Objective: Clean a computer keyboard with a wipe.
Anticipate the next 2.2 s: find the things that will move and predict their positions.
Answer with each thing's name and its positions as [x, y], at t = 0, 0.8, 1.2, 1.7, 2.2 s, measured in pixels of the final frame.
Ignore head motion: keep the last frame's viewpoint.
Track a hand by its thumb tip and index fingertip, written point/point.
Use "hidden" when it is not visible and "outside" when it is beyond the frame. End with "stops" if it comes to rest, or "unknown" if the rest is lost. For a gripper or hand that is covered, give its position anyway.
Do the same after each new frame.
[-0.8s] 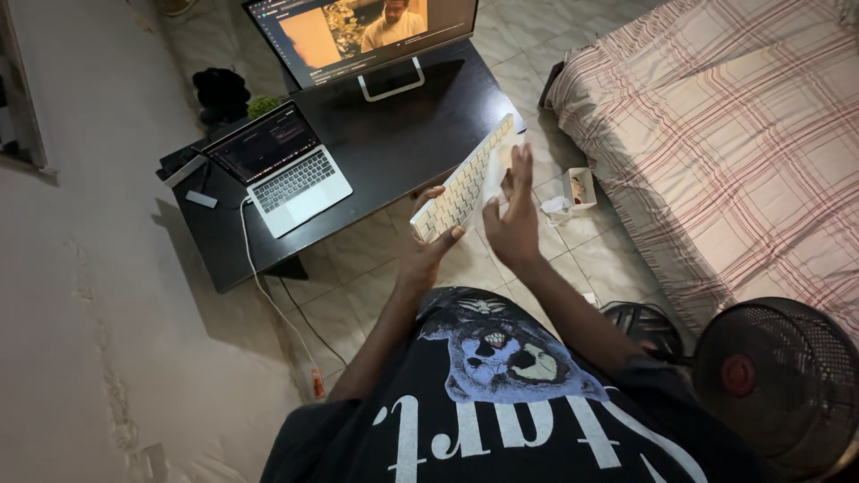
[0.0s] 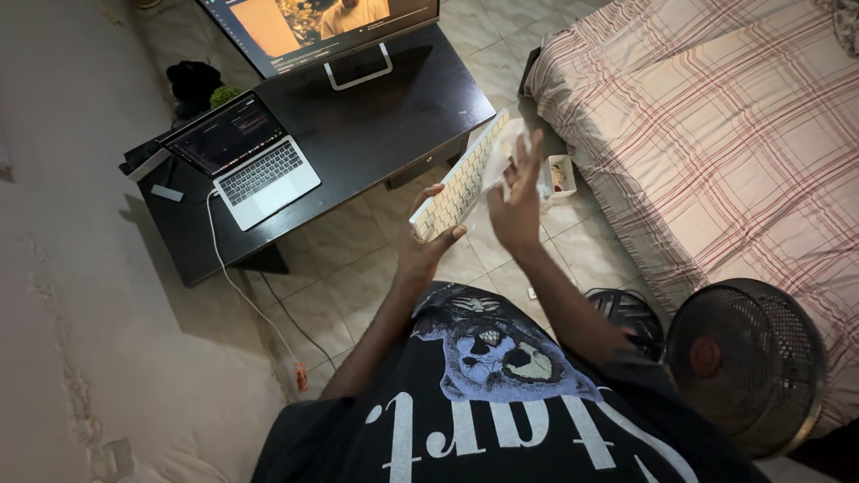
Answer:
white wipe: [506, 152] [474, 183] [474, 172] [514, 126] [450, 156]
left hand: [465, 232]/[442, 188] [453, 223]/[428, 181] [445, 223]/[425, 181] [403, 225]/[407, 189] [400, 225]/[411, 195]
right hand: [498, 185]/[546, 130] [462, 213]/[489, 165] [464, 201]/[494, 165] [508, 179]/[502, 153] [483, 198]/[472, 171]

